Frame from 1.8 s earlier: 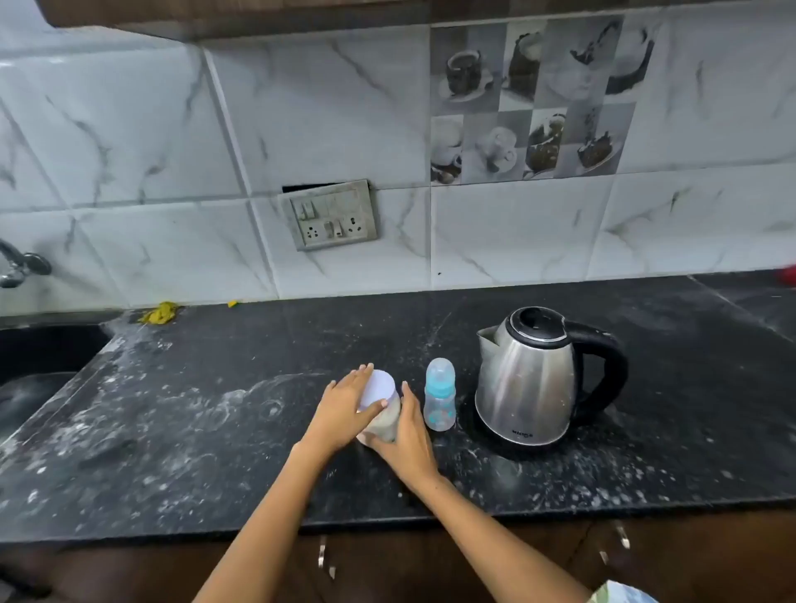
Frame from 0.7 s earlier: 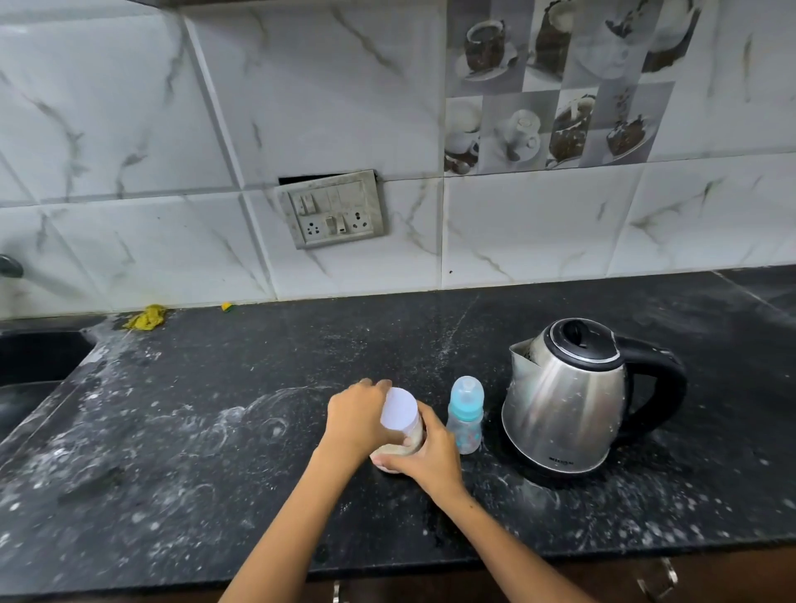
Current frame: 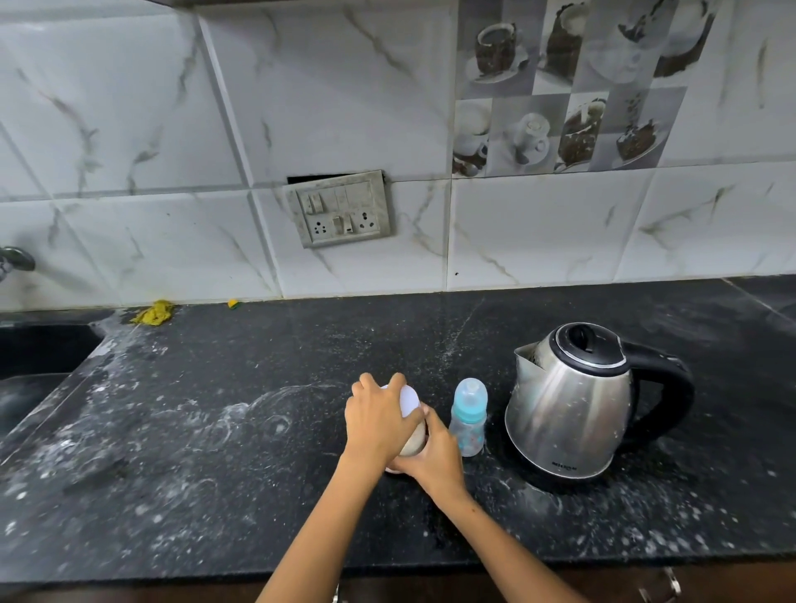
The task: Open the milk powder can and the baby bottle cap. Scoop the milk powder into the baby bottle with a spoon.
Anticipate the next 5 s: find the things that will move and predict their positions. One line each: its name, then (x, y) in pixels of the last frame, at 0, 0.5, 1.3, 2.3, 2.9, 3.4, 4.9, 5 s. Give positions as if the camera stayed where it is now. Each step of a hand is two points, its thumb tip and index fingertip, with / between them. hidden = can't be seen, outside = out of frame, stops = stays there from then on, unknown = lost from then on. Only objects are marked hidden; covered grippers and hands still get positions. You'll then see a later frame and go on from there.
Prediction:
clear jar of milk powder: (414, 438) (395, 436) (395, 436) (395, 436) (395, 436) (395, 436) (412, 433) (413, 435)
round lavender jar lid: (407, 400) (363, 468) (396, 525) stops
clear printed baby bottle: (468, 435) (468, 435) (465, 434) (486, 455) (482, 439) (461, 449) stops
blue baby bottle cap with clear cover: (470, 399) (470, 399) (469, 397) (479, 398) (451, 394) (455, 488) (467, 509) (467, 509)
small mint-green measuring spoon: hidden (393, 420) (393, 420) (393, 420) (393, 420) (393, 420) (409, 421) (411, 424)
left hand: (420, 400)/(398, 378) (392, 482)/(355, 445) (423, 469)/(407, 435) (489, 420)/(474, 373) (469, 419)/(441, 383) (470, 512)/(457, 470) (439, 453)/(400, 408) (441, 455)/(402, 410)
right hand: (375, 461)/(407, 411) (414, 476)/(431, 431) (448, 434)/(477, 411) (459, 452)/(479, 414) (458, 453)/(481, 421) (474, 467)/(489, 439) (423, 409)/(413, 400) (422, 423)/(408, 412)

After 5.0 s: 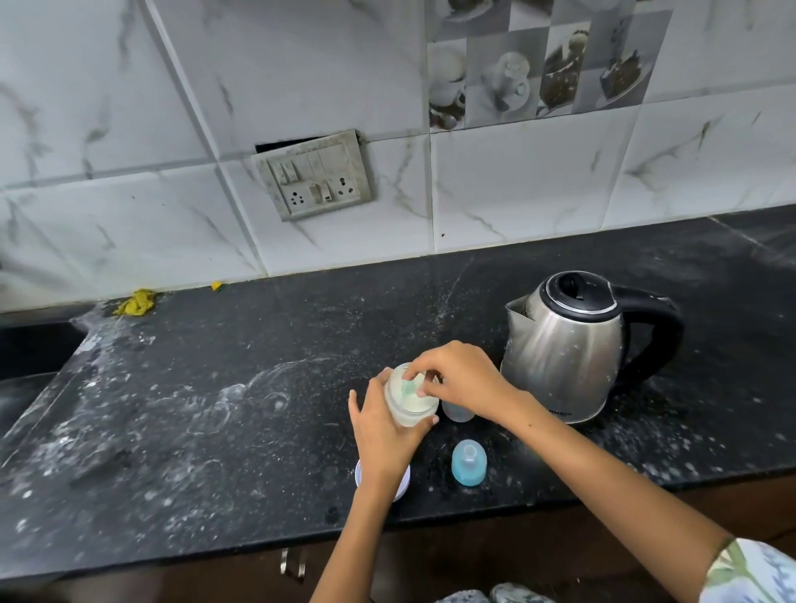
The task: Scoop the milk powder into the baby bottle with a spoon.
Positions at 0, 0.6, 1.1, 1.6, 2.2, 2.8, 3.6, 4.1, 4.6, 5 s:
clear printed baby bottle: (458, 412) (458, 412) (458, 412) (458, 412) (458, 412) (458, 412) (458, 412) (458, 412) (458, 412) (475, 377)
small mint-green measuring spoon: (408, 388) (416, 395) (423, 383) (421, 384) (409, 404) (423, 388) (425, 385) (415, 369) (501, 358) (500, 360)
left hand: (440, 415)/(398, 375) (442, 416)/(401, 375) (440, 414)/(398, 374) (439, 415)/(398, 374) (439, 414)/(396, 376) (436, 412)/(391, 371) (435, 412)/(387, 368) (432, 404)/(378, 364) (486, 400)/(456, 363) (477, 395)/(466, 366)
right hand: (419, 386)/(403, 377) (426, 383)/(422, 376) (439, 381)/(426, 376) (450, 381)/(436, 373) (422, 395)/(408, 396) (436, 385)/(432, 380) (437, 387)/(434, 382) (441, 374)/(440, 366) (527, 370)/(530, 363) (524, 371)/(527, 363)

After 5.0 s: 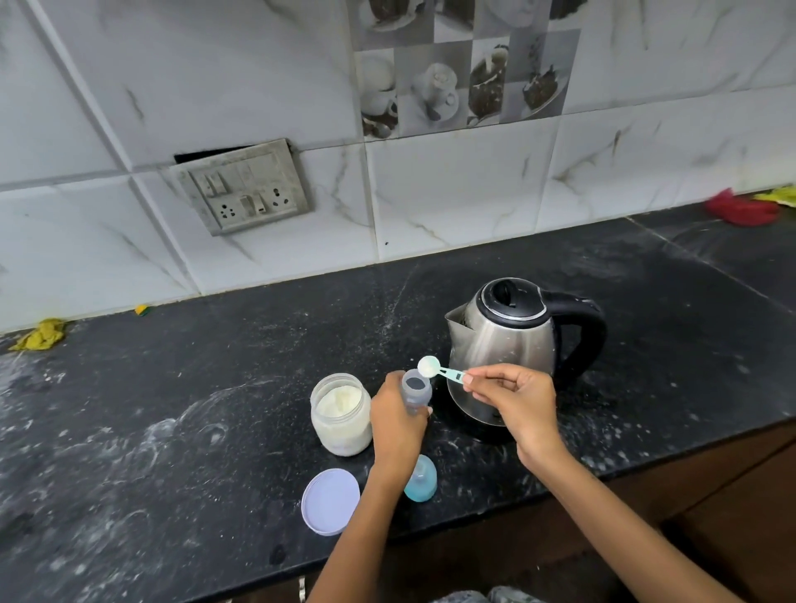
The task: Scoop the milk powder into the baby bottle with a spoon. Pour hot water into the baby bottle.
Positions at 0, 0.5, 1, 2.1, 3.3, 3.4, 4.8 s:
clear printed baby bottle: (417, 394) (420, 390) (421, 397) (422, 399) (422, 411) (420, 413) (427, 399)
small mint-green measuring spoon: (443, 372) (442, 380) (433, 377) (437, 385) (437, 370) (416, 373) (352, 398)
left hand: (423, 408)/(411, 379) (425, 402)/(410, 372) (439, 412)/(414, 380) (438, 415)/(415, 380) (425, 431)/(398, 400) (404, 439)/(379, 413) (450, 407)/(412, 378)
right hand: (465, 381)/(468, 373) (459, 383)/(455, 377) (464, 389)/(449, 387) (467, 391)/(444, 386) (459, 380)/(453, 368) (442, 381)/(437, 369) (561, 321)/(571, 288)

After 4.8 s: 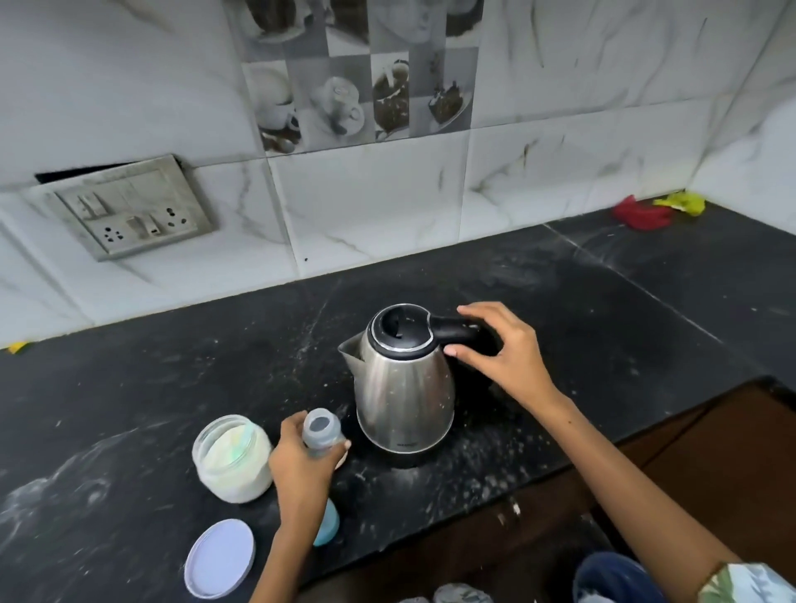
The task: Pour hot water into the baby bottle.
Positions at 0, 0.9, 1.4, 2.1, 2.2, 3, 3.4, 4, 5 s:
clear printed baby bottle: (323, 436) (335, 416) (320, 426) (311, 430) (310, 431) (312, 430) (310, 432) (313, 434) (336, 422)
steel electric kettle with black handle: (404, 383) (436, 378) (422, 389) (412, 393) (411, 393) (410, 392) (409, 394) (412, 394) (422, 386)
left hand: (348, 442)/(310, 413) (352, 431)/(332, 397) (335, 439)/(314, 405) (327, 446)/(304, 412) (326, 447)/(302, 413) (327, 447)/(307, 412) (327, 450)/(306, 414) (335, 447)/(308, 414) (352, 427)/(325, 399)
right hand: (450, 349)/(460, 314) (436, 353)/(433, 313) (408, 367)/(404, 327) (391, 375)/(393, 339) (390, 376)/(390, 340) (387, 373)/(390, 339) (384, 374)/(387, 341) (388, 373)/(388, 340) (437, 357)/(442, 320)

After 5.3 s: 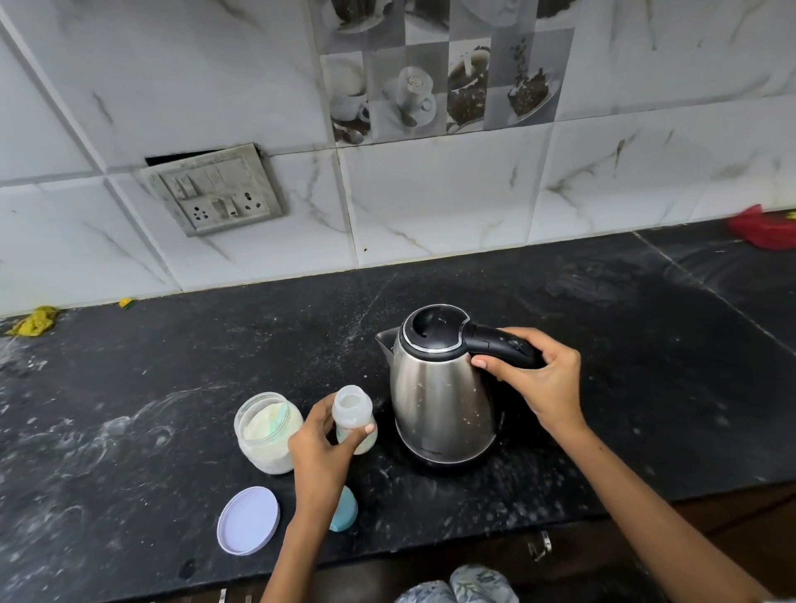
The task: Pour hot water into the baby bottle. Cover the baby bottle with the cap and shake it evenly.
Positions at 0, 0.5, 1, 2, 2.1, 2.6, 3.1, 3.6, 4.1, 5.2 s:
clear printed baby bottle: (354, 420) (320, 453) (272, 518) (329, 509) (331, 507) (311, 477) (298, 481) (289, 482) (283, 486) (308, 477)
blue baby bottle cap with clear cover: (345, 509) (345, 509) (340, 503) (334, 470) (334, 471) (342, 420) (319, 411) (318, 414) (314, 417) (300, 392)
steel electric kettle with black handle: (443, 387) (422, 391) stops
left hand: (371, 427)/(347, 395) (340, 464)/(316, 426) (296, 526)/(267, 489) (348, 502)/(326, 475) (348, 501)/(326, 474) (336, 480)/(316, 442) (325, 480)/(310, 437) (319, 478)/(296, 432) (313, 479)/(287, 434) (294, 452)/(315, 431)
right hand: (476, 364)/(492, 334) (436, 376)/(447, 358) (332, 528)/(332, 475) (322, 501)/(302, 453) (323, 505)/(304, 459) (297, 454)/(326, 406) (266, 460)/(314, 393) (273, 471)/(311, 389) (297, 474)/(298, 393) (302, 468)/(318, 426)

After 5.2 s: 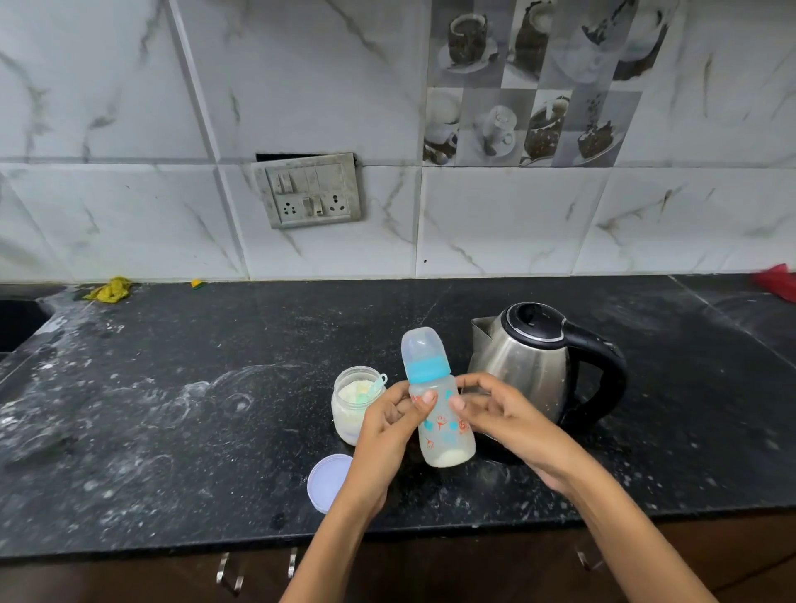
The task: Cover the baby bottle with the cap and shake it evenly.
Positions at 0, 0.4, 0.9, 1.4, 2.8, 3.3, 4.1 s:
clear printed baby bottle: (443, 423) (456, 413) (462, 425) (516, 416) (517, 442) (506, 454) (496, 489)
blue baby bottle cap with clear cover: (424, 356) (434, 360) (480, 366) (575, 378) (578, 422) (561, 419) (531, 431)
left hand: (436, 398)/(446, 386) (459, 375)/(427, 348) (451, 386)/(435, 347) (445, 496)/(436, 456) stops
right hand: (448, 410)/(443, 384) (426, 418)/(456, 356) (452, 424)/(491, 331) (525, 429)/(559, 367) (530, 450)/(553, 404) (525, 449)/(547, 403) (513, 464)/(538, 406)

